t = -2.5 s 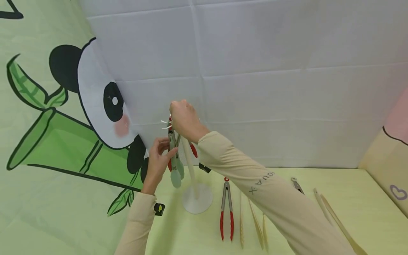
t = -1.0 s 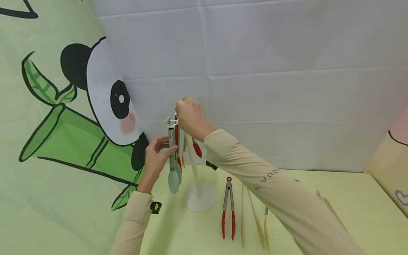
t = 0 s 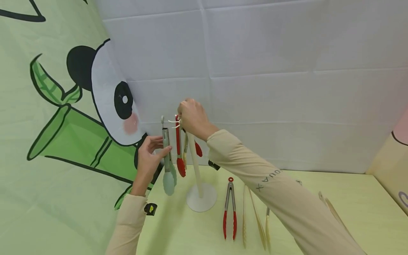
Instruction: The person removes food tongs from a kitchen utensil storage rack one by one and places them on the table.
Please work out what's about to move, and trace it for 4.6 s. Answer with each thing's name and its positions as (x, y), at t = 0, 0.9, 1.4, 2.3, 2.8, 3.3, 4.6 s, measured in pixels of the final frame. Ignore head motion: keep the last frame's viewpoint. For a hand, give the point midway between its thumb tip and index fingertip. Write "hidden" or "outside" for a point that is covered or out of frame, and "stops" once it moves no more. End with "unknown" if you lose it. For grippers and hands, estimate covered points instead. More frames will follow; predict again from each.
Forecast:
mint green tipped metal tongs: (168, 158) (158, 162) (150, 168) (144, 180) (145, 187) (146, 188) (149, 195)
left hand: (162, 142) (154, 146) (148, 151) (143, 163) (144, 174) (144, 179) (149, 189)

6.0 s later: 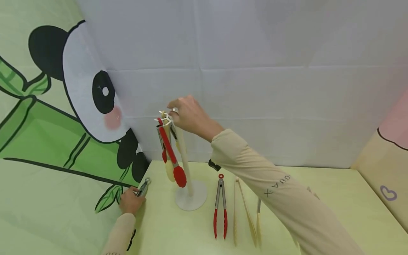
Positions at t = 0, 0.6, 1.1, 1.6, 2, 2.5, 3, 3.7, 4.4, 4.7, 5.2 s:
mint green tipped metal tongs: (140, 193) (146, 191) (146, 193) (139, 212) stops
left hand: (136, 194) (138, 194) (138, 194) (135, 181) (135, 175) (134, 171) (139, 166) (150, 158) (157, 154) (161, 153) (162, 149)

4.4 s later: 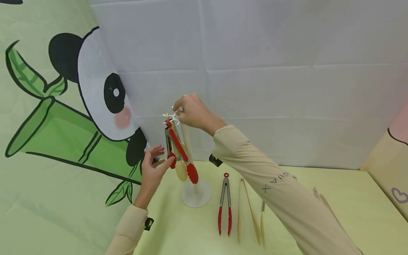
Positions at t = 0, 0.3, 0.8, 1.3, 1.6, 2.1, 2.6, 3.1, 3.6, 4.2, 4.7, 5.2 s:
large red tongs with oval tips: (180, 152) (180, 152) (178, 152) (176, 154) (176, 155) (170, 156) (166, 159) (162, 162) (158, 168) (158, 174) (158, 179) (159, 185)
left hand: (162, 152) (166, 151) (167, 148) (167, 148) (165, 150) (160, 150) (156, 152) (153, 155) (149, 159) (149, 165) (150, 169) (151, 174)

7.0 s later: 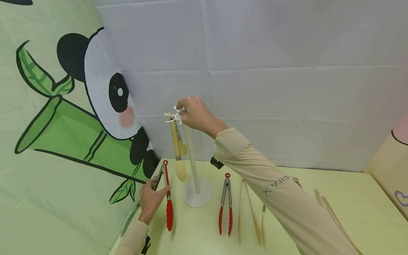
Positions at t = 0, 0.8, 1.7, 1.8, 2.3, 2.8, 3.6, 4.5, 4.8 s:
large red tongs with oval tips: (166, 193) (165, 199) (165, 203) (165, 203) (165, 204) (166, 206) (166, 209) stops
left hand: (158, 182) (156, 186) (156, 190) (156, 190) (156, 192) (157, 194) (158, 198) stops

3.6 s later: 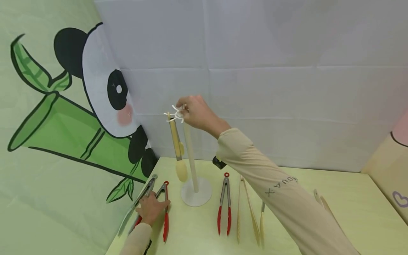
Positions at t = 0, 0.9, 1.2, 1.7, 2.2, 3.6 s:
left hand: (157, 197) (156, 199) (158, 198) (157, 190) (159, 178) (162, 158)

